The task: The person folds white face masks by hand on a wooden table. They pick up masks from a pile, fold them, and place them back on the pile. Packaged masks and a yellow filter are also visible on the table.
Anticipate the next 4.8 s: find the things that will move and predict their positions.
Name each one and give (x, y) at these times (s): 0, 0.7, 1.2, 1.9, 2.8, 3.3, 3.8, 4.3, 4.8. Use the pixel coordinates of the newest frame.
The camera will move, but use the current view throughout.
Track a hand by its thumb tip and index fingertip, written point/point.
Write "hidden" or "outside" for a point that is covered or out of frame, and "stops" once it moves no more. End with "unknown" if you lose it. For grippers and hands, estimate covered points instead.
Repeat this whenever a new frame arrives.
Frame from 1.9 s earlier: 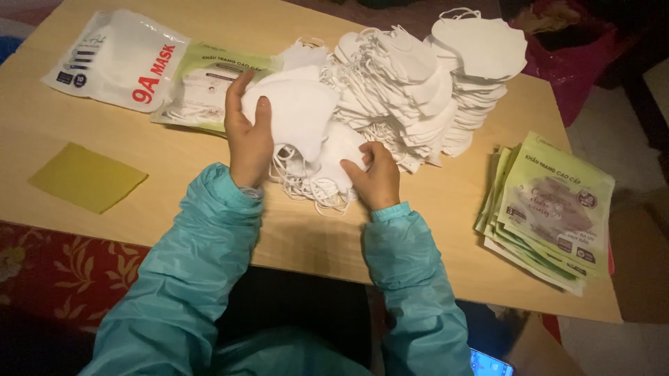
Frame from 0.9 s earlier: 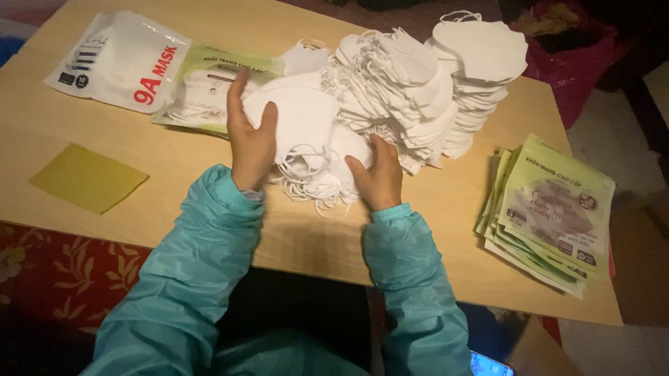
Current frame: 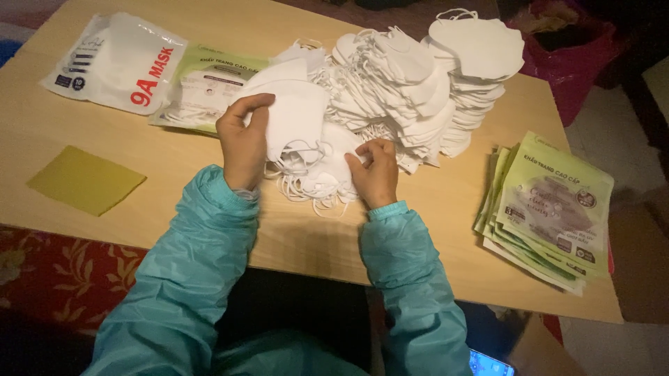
stack of white masks: (289, 117) (286, 117) (292, 115) (317, 151) (285, 114) (288, 111) (301, 121) (286, 112) (318, 146)
white face mask: (337, 155) (341, 151) (379, 133) (341, 133) hidden hidden hidden hidden hidden
white face mask: hidden hidden hidden hidden (340, 158) (385, 116) (307, 121) hidden hidden
white face mask: hidden hidden hidden hidden hidden hidden hidden (350, 153) (331, 146)
left hand: (263, 111)/(271, 97) (260, 111)/(268, 97) (272, 108)/(278, 99) (308, 126)/(314, 131) (268, 104)/(243, 69) (266, 103)/(268, 92) (274, 105)/(276, 95) (254, 97)/(255, 87) (306, 131)/(299, 109)
right hand: (350, 155)/(359, 153) (362, 148)/(370, 145) (407, 136)/(411, 133) (378, 141)/(383, 136) (346, 160)/(363, 152) (416, 136)/(416, 135) (340, 164)/(363, 151) (390, 144)/(391, 141) (378, 141)/(376, 138)

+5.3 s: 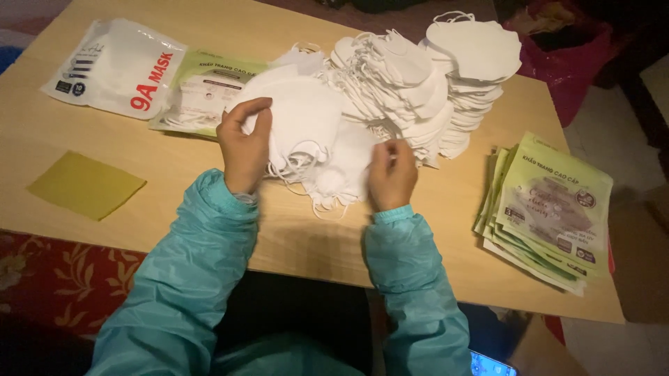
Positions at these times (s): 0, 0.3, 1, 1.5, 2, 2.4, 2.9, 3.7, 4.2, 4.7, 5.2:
stack of white masks: (296, 118) (299, 123) (295, 113) (289, 115) (300, 123) (287, 114) (288, 117) (311, 139) (292, 119) (303, 138) (314, 144)
white face mask: (350, 157) (377, 125) (297, 113) hidden hidden hidden hidden hidden hidden hidden hidden
white face mask: hidden hidden (341, 162) (374, 121) (305, 120) hidden hidden hidden hidden hidden hidden
white face mask: hidden hidden hidden hidden hidden (356, 130) (394, 136) (316, 137) hidden hidden hidden
white face mask: hidden hidden hidden hidden hidden hidden hidden hidden (353, 151) (369, 140) (371, 148)
left hand: (268, 112)/(271, 102) (283, 115)/(283, 107) (266, 110)/(247, 80) (268, 109)/(268, 99) (273, 111)/(271, 104) (261, 109)/(266, 96) (264, 109)/(267, 103) (290, 119)/(287, 119) (265, 101)/(262, 103) (293, 127)/(298, 120) (290, 124)/(290, 121)
right hand: (380, 147)/(385, 146) (414, 139)/(416, 138) (339, 165)/(360, 144) (411, 139)/(414, 138) (345, 156)/(360, 149) (386, 143)/(390, 140) (434, 139)/(429, 142) (372, 143)/(372, 139) (379, 140)/(383, 135) (411, 141)/(411, 138) (382, 153)/(410, 148)

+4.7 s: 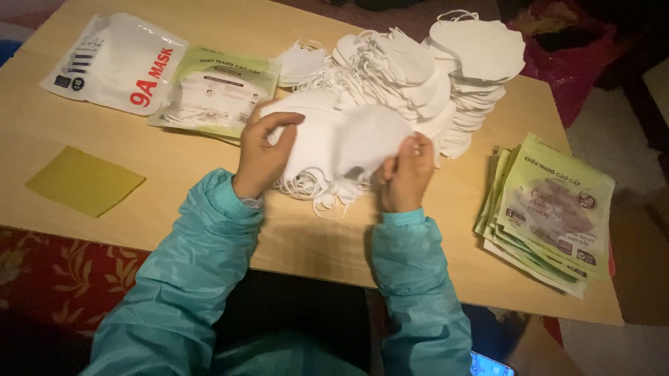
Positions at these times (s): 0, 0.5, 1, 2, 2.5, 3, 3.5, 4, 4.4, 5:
stack of white masks: (307, 138) (316, 143) (309, 161) (284, 156) (276, 158) (282, 173) stops
small stack of white masks: hidden hidden hidden hidden hidden hidden (290, 101) (300, 115) (310, 140) (310, 117)
white face mask: (371, 139) (373, 147) (419, 145) (364, 133) (376, 135) (380, 124) hidden hidden hidden hidden
white face mask: hidden hidden hidden hidden hidden hidden hidden (353, 147) (373, 135) (312, 115)
left hand: (296, 126)/(301, 118) (292, 122)/(292, 119) (307, 137)/(308, 133) (313, 144)/(325, 140) (308, 142)/(321, 135) (305, 122)/(314, 126) (273, 107)/(269, 93) (282, 112)/(282, 104) (302, 118)/(306, 116) (281, 114)/(282, 104)
right hand: (414, 140)/(414, 137) (384, 153)/(413, 147) (454, 154)/(453, 150) (373, 146)/(393, 132) (375, 153)/(387, 160) (399, 144)/(398, 150) (338, 158)/(361, 144) (373, 148)/(376, 151) (409, 140)/(403, 154) (356, 161)/(376, 153)

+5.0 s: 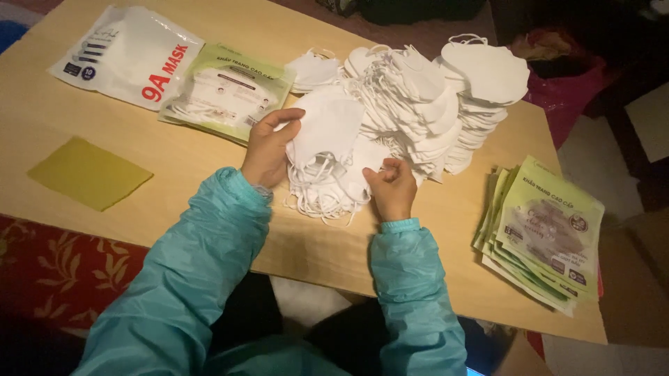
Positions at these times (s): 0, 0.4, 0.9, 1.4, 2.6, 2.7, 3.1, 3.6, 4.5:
small stack of white masks: (326, 127) (322, 130) (332, 143) (322, 124) (338, 155) (338, 156) (329, 142) (337, 157) (328, 137)
white face mask: (363, 167) (391, 151) (342, 146) hidden hidden hidden hidden hidden hidden
white face mask: hidden hidden hidden (366, 168) (350, 155) (349, 156) (390, 143) (342, 162) hidden
left hand: (299, 123)/(300, 113) (293, 122)/(298, 114) (314, 131)/(311, 117) (297, 118)/(296, 110) (334, 144)/(328, 135) (333, 147)/(327, 137) (309, 125)/(310, 126) (327, 136)/(322, 110) (311, 128)/(316, 120)
right hand: (364, 172)/(383, 166) (417, 159)/(426, 155) (375, 159)/(379, 152) (368, 171)/(389, 154) (391, 159)/(396, 160) (383, 160)/(387, 162) (423, 160)/(425, 159) (374, 163)/(375, 161) (441, 160)/(437, 161)

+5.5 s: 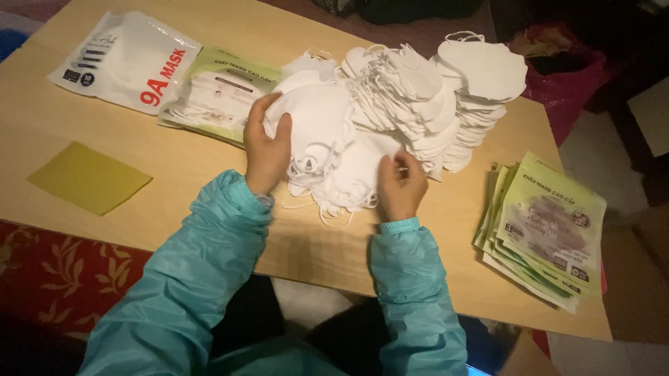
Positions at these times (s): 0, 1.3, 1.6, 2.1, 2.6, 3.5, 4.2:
small stack of white masks: (314, 123) (335, 161) (322, 153) (327, 137) (320, 130) (328, 149) (320, 134)
white face mask: (364, 162) (347, 161) (376, 151) (330, 134) hidden hidden hidden
white face mask: hidden hidden hidden hidden (372, 159) (373, 159) (411, 135)
left hand: (284, 116)/(278, 96) (325, 141)/(314, 143) (311, 128)/(309, 144) (310, 127)/(303, 121) (293, 126)/(304, 116) (313, 129)/(310, 128) (298, 118)/(296, 119)
right hand: (385, 160)/(393, 154) (384, 157)/(388, 154) (419, 159)/(421, 156) (392, 157)/(395, 156) (388, 166)/(402, 154) (376, 161)/(384, 161) (425, 159)/(431, 156)

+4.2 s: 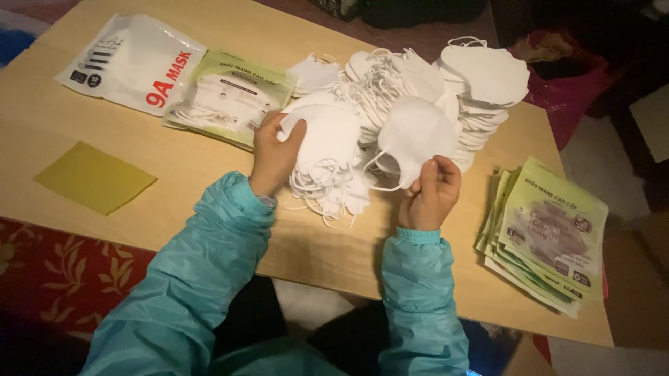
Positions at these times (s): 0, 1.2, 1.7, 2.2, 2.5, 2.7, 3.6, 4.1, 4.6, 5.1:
stack of white masks: (345, 190) (381, 180) (433, 220) (464, 263) stops
small stack of white masks: (324, 136) (319, 139) (350, 174) (352, 174) (342, 176) (351, 182) (344, 184) (346, 185) (351, 183) (349, 181)
white face mask: hidden hidden hidden (433, 179) (378, 191) (358, 182) (348, 185) hidden hidden hidden
white face mask: hidden hidden hidden hidden hidden hidden hidden (404, 187) (367, 181) (360, 181)
left hand: (303, 120)/(301, 121) (304, 117)/(304, 114) (337, 152)/(334, 147) (330, 155)/(329, 138) (330, 164)/(346, 158) (330, 149)/(338, 154) (329, 144)/(321, 125) (335, 170)/(346, 161) (348, 169)/(343, 154) (335, 170)/(345, 158)
right hand: (428, 162)/(434, 159) (395, 191)/(427, 165) (422, 196)/(462, 187) (467, 198)/(469, 200) (415, 188)/(419, 187) (391, 183)/(398, 174) (385, 185)/(391, 184) (427, 179)/(443, 170) (396, 181)/(405, 175) (452, 193)/(460, 192)

